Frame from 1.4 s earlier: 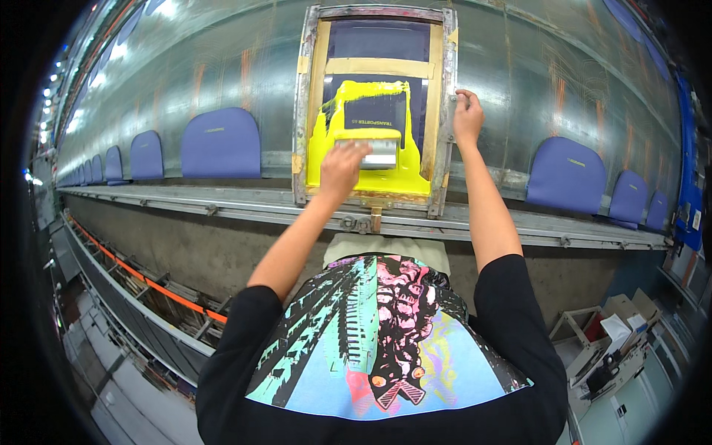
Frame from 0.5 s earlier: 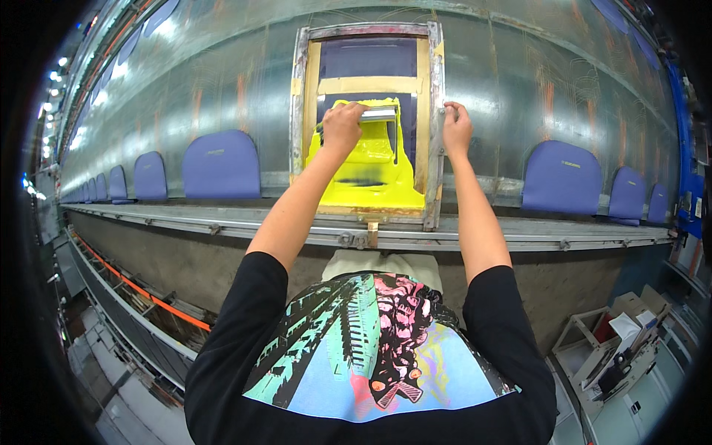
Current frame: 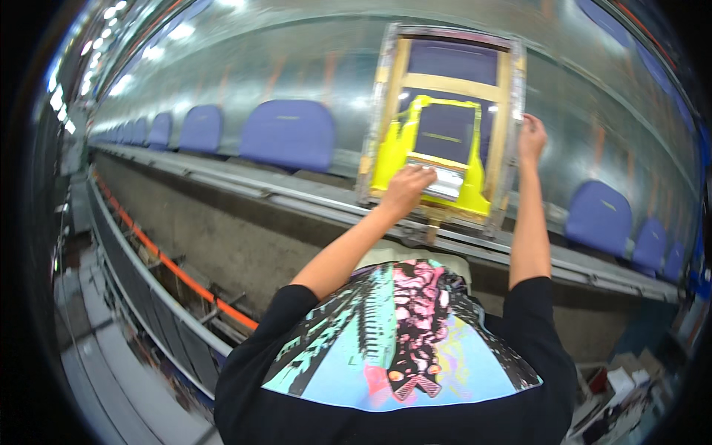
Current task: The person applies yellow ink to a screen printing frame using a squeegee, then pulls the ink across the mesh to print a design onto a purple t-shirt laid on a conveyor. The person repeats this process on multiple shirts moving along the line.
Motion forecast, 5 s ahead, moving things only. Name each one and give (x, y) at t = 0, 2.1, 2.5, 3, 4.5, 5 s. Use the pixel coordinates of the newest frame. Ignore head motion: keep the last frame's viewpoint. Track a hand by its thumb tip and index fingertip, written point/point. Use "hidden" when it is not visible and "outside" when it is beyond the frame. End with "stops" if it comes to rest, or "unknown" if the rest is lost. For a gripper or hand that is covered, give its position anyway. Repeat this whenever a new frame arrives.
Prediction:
screen printing frame: (444, 126) (454, 113) (507, 122) (438, 99) (425, 96) (440, 84)
metal-handled squeegee: (435, 179) (452, 132) (500, 183) (430, 156) (422, 106) (435, 155)
left hand: (423, 189)/(438, 177) (440, 133)/(454, 128) (481, 195)/(501, 180) (416, 171)/(432, 152) (412, 110)/(425, 105) (407, 171)/(429, 152)
right hand: (530, 122)/(527, 118) (529, 115)/(526, 112) (576, 130)/(573, 127) (510, 99)/(506, 98) (498, 91)/(494, 91) (541, 82)/(536, 79)

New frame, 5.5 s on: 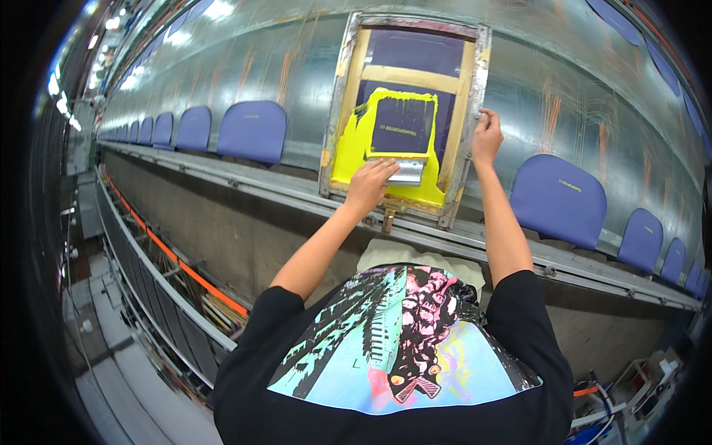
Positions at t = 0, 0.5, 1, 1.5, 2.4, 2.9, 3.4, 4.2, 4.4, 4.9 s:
screen printing frame: (406, 113) (406, 114) (409, 108) (407, 110) (414, 107) (411, 96) (393, 99) (414, 102) (418, 101) (328, 74)
metal-handled squeegee: (396, 169) (393, 153) (398, 151) (401, 116) (404, 172) (397, 159) (385, 144) (407, 159) (410, 166) (316, 138)
left hand: (382, 180)/(398, 165) (380, 161)/(395, 152) (387, 153)/(400, 150) (388, 119)/(403, 114) (387, 187)/(405, 170) (382, 167)/(399, 158) (372, 152)/(387, 144) (396, 165)/(411, 154) (394, 180)/(410, 161) (305, 151)/(316, 133)
right hand: (486, 113)/(483, 110) (485, 115)/(484, 112) (487, 110)/(484, 108) (491, 113)/(488, 109) (500, 108)/(496, 105) (503, 93)/(499, 91) (485, 90)/(481, 88) (506, 88)/(503, 86) (514, 94)/(512, 91) (416, 59)/(414, 58)

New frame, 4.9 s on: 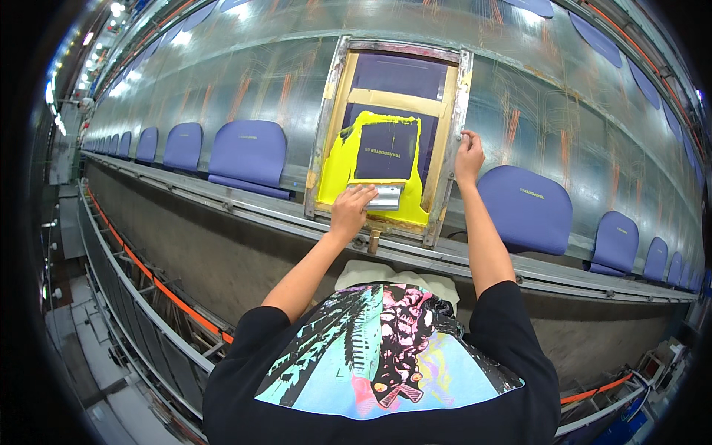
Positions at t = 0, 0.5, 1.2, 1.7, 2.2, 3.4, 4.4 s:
screen printing frame: (390, 136) (361, 154) (360, 154) (378, 161) (361, 152) (367, 151) (363, 157)
metal-handled squeegee: (375, 195) (350, 171) (354, 143) (370, 204) (352, 203) (352, 189) (352, 207)
left hand: (362, 205)/(376, 191) (339, 174)/(351, 167) (345, 144)/(356, 139) (362, 206)/(373, 200) (342, 212)/(354, 200) (342, 188)/(353, 185) (342, 215)/(353, 203)
right hand: (467, 136)/(464, 133) (435, 152)/(433, 149) (431, 153)/(430, 151) (460, 149)/(458, 146) (439, 150)/(437, 147) (438, 152)/(438, 150) (441, 157)/(441, 154)

